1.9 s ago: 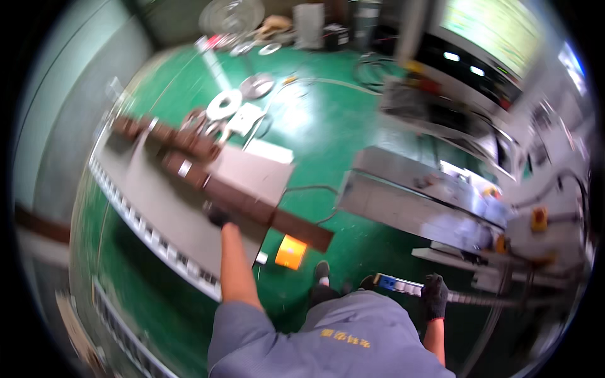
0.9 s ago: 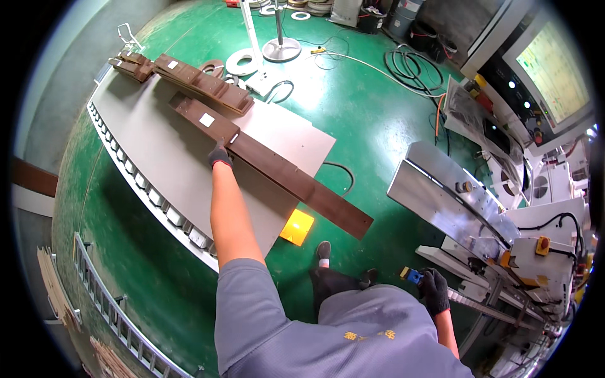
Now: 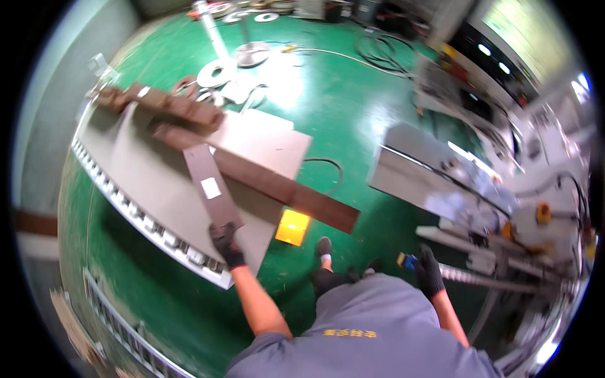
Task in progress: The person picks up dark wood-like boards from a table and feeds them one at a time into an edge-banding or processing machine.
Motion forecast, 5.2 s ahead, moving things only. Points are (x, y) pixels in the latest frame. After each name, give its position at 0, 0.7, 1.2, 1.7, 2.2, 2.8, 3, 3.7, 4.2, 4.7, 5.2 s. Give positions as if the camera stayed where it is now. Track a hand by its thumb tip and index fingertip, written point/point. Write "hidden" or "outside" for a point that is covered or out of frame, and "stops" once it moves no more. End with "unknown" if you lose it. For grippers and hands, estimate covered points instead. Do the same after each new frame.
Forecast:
short dark brown board: (212, 188) (483, 206) (483, 207) (490, 210) (489, 222) (489, 245) (476, 253) (493, 237) (504, 249) hidden hidden
medium dark brown board: (224, 162) (224, 162) (224, 162) (224, 162) (224, 162) (224, 162) (224, 162) (224, 162) (224, 162) (224, 162) (213, 171)
small metal scraper blade: hidden (469, 202) (471, 205) (477, 211) (468, 221) hidden hidden hidden hidden hidden hidden
left hand: (230, 223)/(216, 217) (471, 207)/(480, 199) (475, 208)/(483, 201) (481, 215)/(489, 206) (483, 226)/(491, 221) (468, 240)/(472, 217) (456, 256)/(459, 225) (475, 249)/(477, 236) (489, 256)/(492, 244) (396, 192)/(376, 183) (273, 191)/(256, 197)
right hand: (417, 263)/(420, 247) (462, 206)/(477, 184) (465, 207)/(480, 190) (471, 213)/(486, 197) (467, 223)/(484, 202) (470, 259)/(489, 256) (456, 276)/(470, 276) (461, 266)/(474, 269) (478, 272)/(490, 270) (471, 267)/(477, 257) (420, 249)/(417, 228)

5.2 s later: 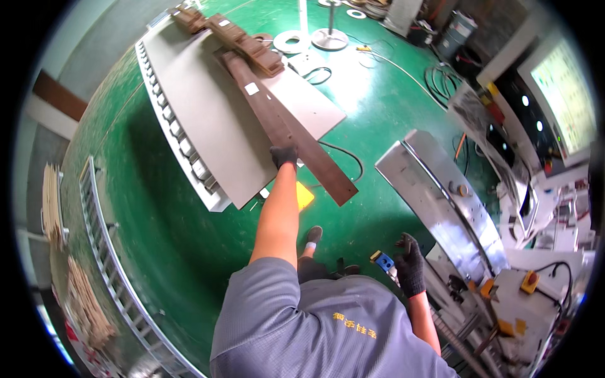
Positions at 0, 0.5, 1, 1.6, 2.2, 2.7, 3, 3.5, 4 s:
medium dark brown board: (259, 101) (238, 166) (235, 258) (292, 268) (348, 208) (468, 274) (453, 305) (463, 311) (466, 330)
small metal scraper blade: hidden hidden (268, 233) (308, 233) hidden hidden hidden (406, 341) (411, 351)
left hand: (298, 146)/(281, 144) (264, 232)/(251, 220) (261, 251)/(230, 252) (317, 259)/(292, 258) (275, 166)/(292, 168) (447, 248)/(439, 256) (438, 292)/(442, 277) (444, 298)/(456, 278) (456, 318)/(466, 298)
right hand: (398, 257)/(405, 235) (375, 236)/(373, 215) (268, 234)/(239, 201) (302, 247)/(287, 204) (399, 261)/(421, 239) (409, 338)/(440, 339) (377, 339)/(402, 338) (396, 343)/(415, 342) (404, 356)/(424, 354)

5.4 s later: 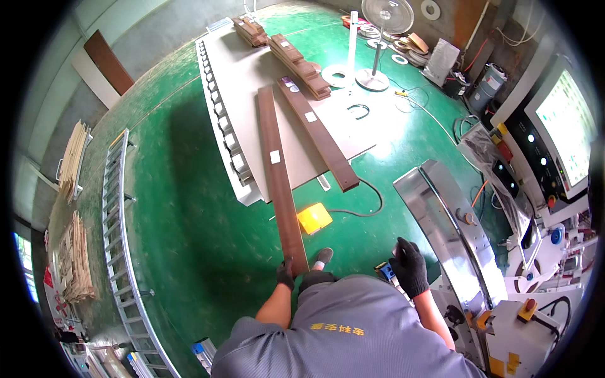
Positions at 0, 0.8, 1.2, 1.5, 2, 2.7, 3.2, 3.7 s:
longest dark brown board: (279, 179) (266, 192) (299, 195) (338, 186) (384, 248) (472, 286) (439, 336) (444, 341)
small metal scraper blade: (395, 249) (315, 206) (345, 206) hidden hidden hidden (359, 371) (371, 374)
left hand: (285, 256)/(288, 256) (294, 215)/(278, 207) (344, 229)/(340, 222) (355, 245)/(355, 211) (316, 175)/(331, 173) (452, 284)/(449, 291) (434, 323)/(449, 300) (437, 327)/(451, 307)
right hand: (392, 261)/(398, 241) (310, 210)/(306, 159) (328, 214)/(336, 160) (370, 230)/(395, 177) (472, 330)/(482, 324) (400, 365)/(435, 367) (345, 367)/(370, 372) (360, 370)/(382, 374)

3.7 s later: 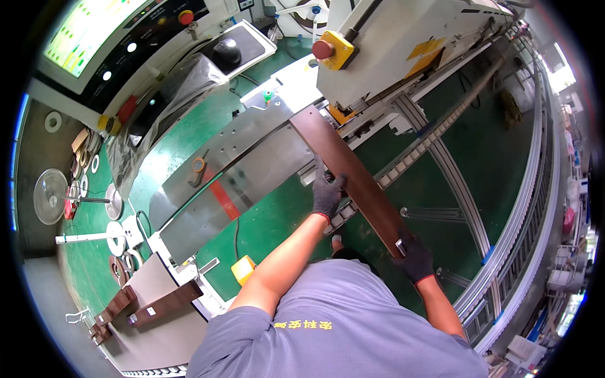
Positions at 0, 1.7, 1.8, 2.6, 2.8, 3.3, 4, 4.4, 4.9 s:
long brown board with purple sticker: (165, 304) (159, 303) (160, 301) outside outside outside (251, 288) (290, 234) (360, 197)
small metal scraper blade: (400, 246) hidden hidden (220, 349) outside outside hidden hidden hidden
left hand: (345, 177)/(321, 154) (191, 264)/(190, 294) (193, 267)/(193, 297) outside outside outside (204, 320)/(200, 306) (265, 220)/(271, 209) (338, 171)/(316, 152)
right hand: (393, 261)/(402, 231) (345, 213)/(330, 197) (340, 215)/(324, 201) (229, 344)/(206, 357) outside outside (318, 258)/(293, 225) (369, 244)/(363, 211) (378, 247)/(388, 214)

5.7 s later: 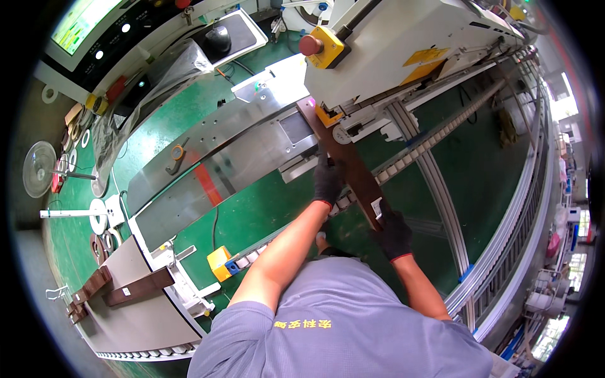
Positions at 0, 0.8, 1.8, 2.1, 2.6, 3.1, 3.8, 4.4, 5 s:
long brown board with purple sticker: (356, 175) (416, 141) hidden hidden hidden hidden hidden hidden hidden
long dark brown board: (139, 288) (139, 288) (181, 340) outside outside (177, 368) (238, 271) (337, 201) (363, 169)
small metal scraper blade: hidden hidden hidden (179, 367) outside (181, 347) (346, 227) (357, 223) hidden
left hand: (341, 165)/(321, 140) (355, 125)/(348, 111) (247, 360)/(245, 358) outside outside outside/(160, 377) (223, 232)/(234, 219) (320, 169)/(297, 146) (342, 158)/(320, 133)
right hand: (372, 233)/(384, 201) (422, 179)/(429, 161) (220, 268)/(205, 259) (186, 363)/(164, 370) outside (202, 353)/(157, 351) (348, 243)/(352, 203) (353, 241)/(360, 215) (373, 223)/(380, 203)

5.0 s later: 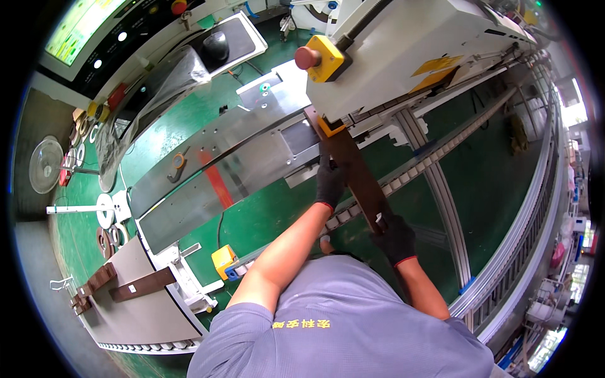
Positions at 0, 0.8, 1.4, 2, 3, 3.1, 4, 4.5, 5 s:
long dark brown board: (364, 185) (431, 148) hidden hidden hidden hidden hidden hidden hidden
long dark brown board: (143, 285) (143, 285) (146, 298) outside outside outside (245, 258) (335, 219) (352, 197)
small metal scraper blade: hidden hidden (258, 239) outside (159, 366) (153, 363) hidden hidden hidden
left hand: (346, 168)/(324, 141) (349, 139)/(347, 128) (180, 285)/(181, 283) outside (165, 375)/outside (170, 372)/outside (225, 218)/(232, 206) (325, 185)/(303, 160) (342, 175)/(320, 148)
right hand: (374, 236)/(383, 215) (431, 190)/(432, 178) (270, 247)/(254, 232) (177, 372)/outside (167, 365)/(138, 370) (171, 365)/(137, 365) (341, 262)/(346, 225) (354, 257)/(363, 225) (367, 244)/(378, 210)

